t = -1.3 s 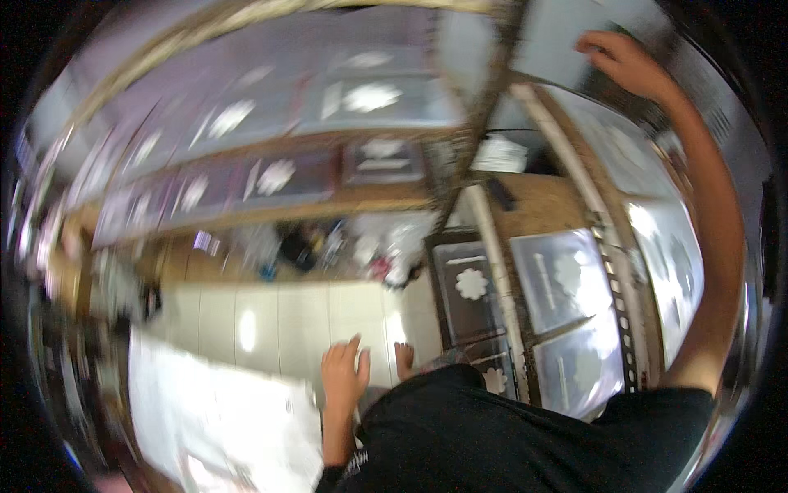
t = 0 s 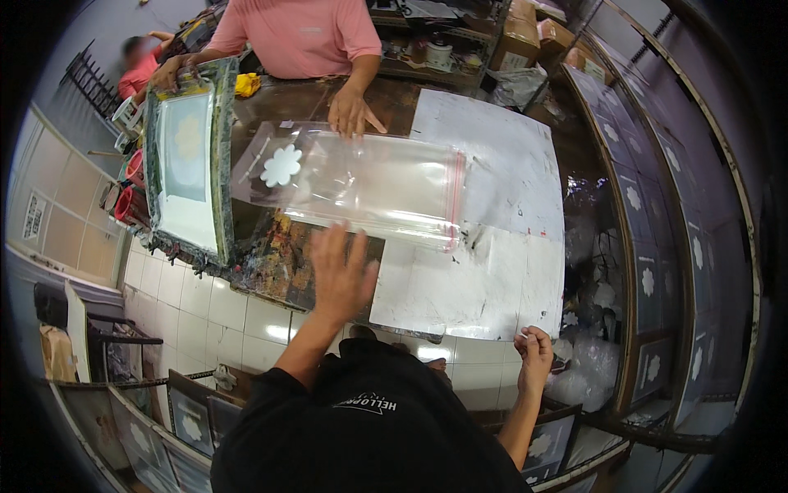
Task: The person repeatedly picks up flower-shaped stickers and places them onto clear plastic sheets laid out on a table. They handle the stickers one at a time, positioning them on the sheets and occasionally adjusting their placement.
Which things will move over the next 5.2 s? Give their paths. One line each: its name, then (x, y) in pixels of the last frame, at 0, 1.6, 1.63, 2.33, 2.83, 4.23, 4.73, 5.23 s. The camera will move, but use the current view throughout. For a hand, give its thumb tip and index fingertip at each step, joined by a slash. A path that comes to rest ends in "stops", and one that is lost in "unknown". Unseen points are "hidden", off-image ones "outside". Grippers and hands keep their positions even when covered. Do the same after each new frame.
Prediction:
clear plastic bag with white flower print: (308, 170) hidden hidden hidden outside outside hidden hidden
left hand: (370, 263)/(361, 231) (506, 356)/(520, 350) (502, 352)/(515, 347) (508, 344)/(519, 327) (509, 345)/(520, 328) (505, 343)/(517, 325) (502, 338)/(514, 323) (413, 330)/(420, 316)

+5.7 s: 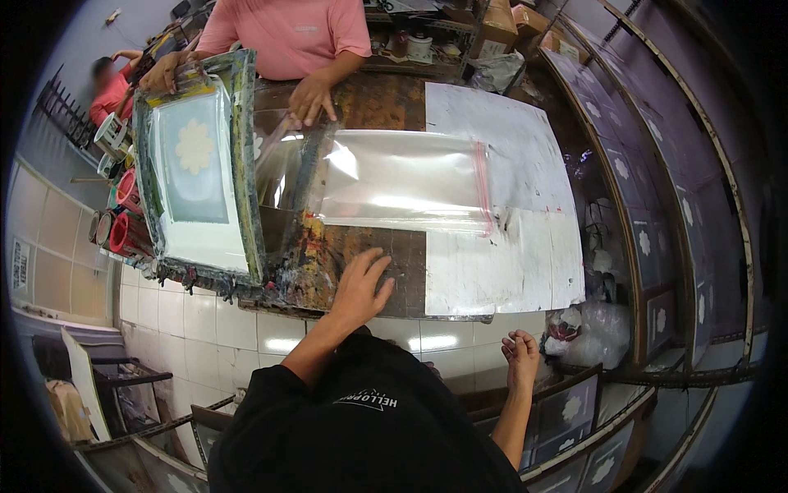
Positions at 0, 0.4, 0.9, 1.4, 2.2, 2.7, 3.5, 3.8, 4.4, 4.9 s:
clear plastic bag with white flower print: (281, 166) (348, 176) (402, 252) (526, 338) outside outside outside outside outside outside
left hand: (390, 283)/(387, 259) (367, 237)/(384, 198) (452, 306)/(463, 284) (515, 404)/(549, 378) (507, 376)/(525, 371) (506, 407)/(520, 406) (494, 401)/(504, 399) (484, 402)/(494, 399) (467, 391)/(480, 388) (366, 314)/(374, 291)
right hand: (519, 337)/(517, 334) (498, 358)/(495, 353) (498, 333)/(492, 312) (573, 337)/(570, 317) unknown

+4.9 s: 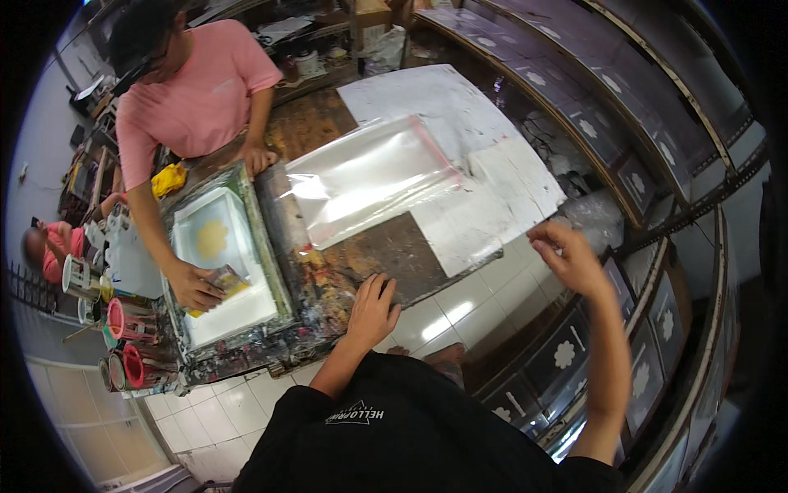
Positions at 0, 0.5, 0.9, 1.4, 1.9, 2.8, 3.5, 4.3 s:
clear plastic bag with white flower print: hidden hidden hidden (252, 223) (252, 223) (382, 207) (424, 273) (698, 394)
left hand: (397, 306)/(393, 282) (375, 294)/(370, 269) (372, 296)/(366, 271) (391, 303)/(382, 277) (394, 295)/(387, 266) (456, 218)/(452, 211) (473, 319)/(488, 314) (514, 337)/(525, 325)
right hand: (538, 245)/(533, 238) (455, 388)/(450, 389) (453, 382)/(453, 380) (466, 377)/(466, 376) (473, 372)/(473, 371) (460, 400)/(459, 401) (510, 277)/(497, 269) (735, 377)/(738, 353)

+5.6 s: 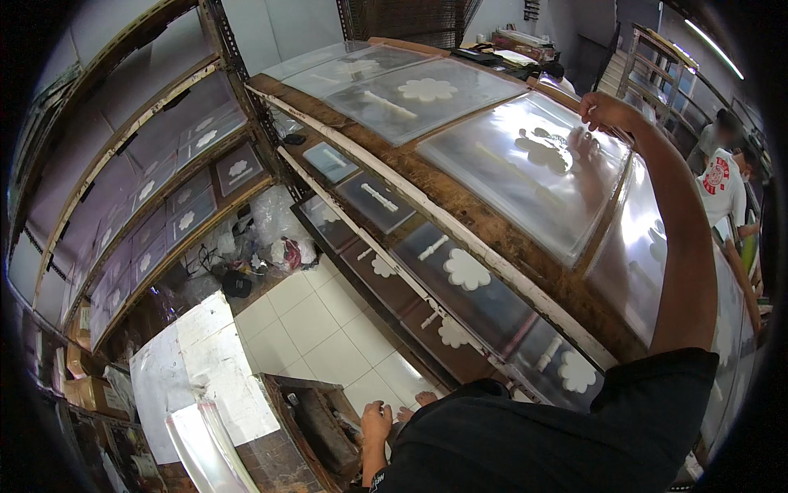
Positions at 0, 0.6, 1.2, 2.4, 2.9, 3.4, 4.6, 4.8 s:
clear plastic bag with white flower print: hidden hidden hidden (243, 487) (284, 456) (506, 421) (624, 229) (626, 227)
left hand: (387, 406)/(381, 403) (385, 411)/(380, 408) (370, 401)/(365, 396) (257, 445)/(239, 438) (307, 417)/(276, 399) outside (443, 451)/(434, 446) (443, 450)/(434, 445)
right hand: (590, 118)/(583, 116) (585, 116)/(583, 116) (442, 56)/(437, 53) (297, 412)/(284, 405) (255, 389)/(250, 389) (582, 265)/(539, 238) (671, 177)/(664, 175) (669, 179)/(663, 175)

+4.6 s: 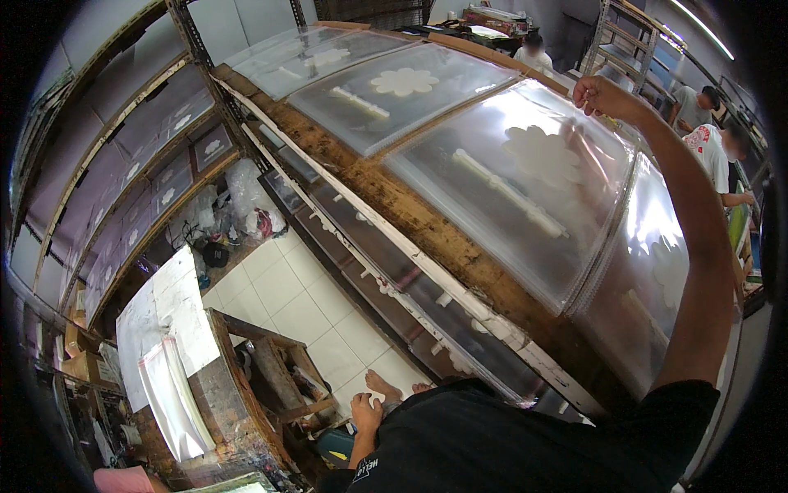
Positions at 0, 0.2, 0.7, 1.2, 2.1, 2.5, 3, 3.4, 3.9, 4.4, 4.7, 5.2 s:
clear plastic bag with white flower print: hidden hidden hidden hidden hidden hidden (199, 479) (190, 440) (207, 401) (269, 372) (332, 382) (634, 404)
left hand: (376, 400)/(369, 394) (376, 399)/(369, 394) (376, 405)/(370, 400) (376, 406)/(370, 402) (327, 378)/(320, 373) (262, 390)/(245, 387) (263, 402)/(238, 402) (204, 406)/(179, 402) (227, 371)/(209, 359) (322, 382)/(292, 354) (341, 422)/(313, 389) (359, 379)/(348, 363)
right hand: (588, 106)/(578, 103) (587, 108)/(577, 104) (575, 102)/(570, 102) (579, 106)/(573, 107) (315, 50)/(289, 39) (139, 346)/(120, 348) (335, 324)/(340, 322) (371, 312)/(371, 312) (258, 323)/(255, 324) (288, 340)/(276, 331) (380, 375)/(358, 359) (739, 250)/(730, 224)

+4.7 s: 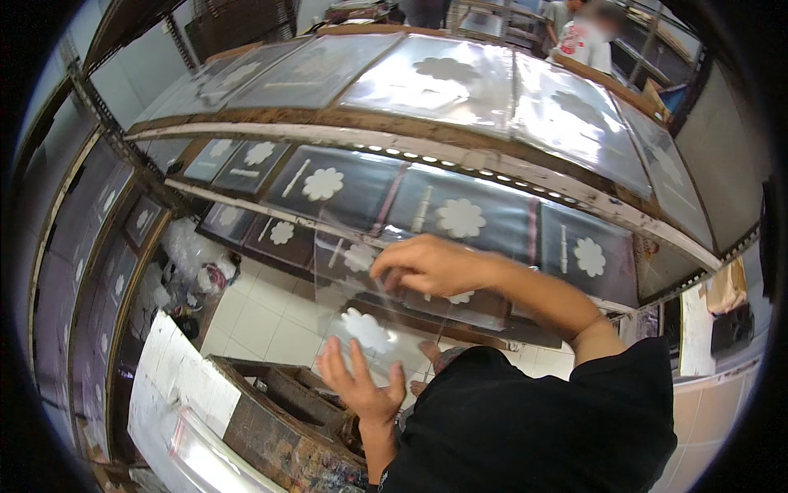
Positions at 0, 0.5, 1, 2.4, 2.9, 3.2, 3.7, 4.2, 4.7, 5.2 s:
clear plastic bag with white flower print: (366, 314) (581, 158) (565, 170) (550, 121) (564, 111) stops
clear plastic bag with white flower print: hidden hidden hidden hidden hidden hidden hidden outside (248, 486) (271, 389)
left hand: (393, 359)/(351, 339) (380, 334)/(362, 324) (432, 363)/(420, 359) (439, 370)/(430, 368) (416, 371)/(404, 370) (365, 363)/(351, 362) (311, 412)/(298, 415) (255, 451)/(228, 468) (233, 429)/(219, 429) (315, 349)/(293, 336)
right hand: (404, 278)/(378, 275) (607, 57)/(590, 47) (573, 98)/(564, 98) (561, 67)/(558, 69) (491, 17)/(486, 15) (340, 118)/(304, 133) (227, 359)/(221, 363) (341, 309)/(341, 311) (319, 322)/(318, 324) (272, 331)/(263, 336)

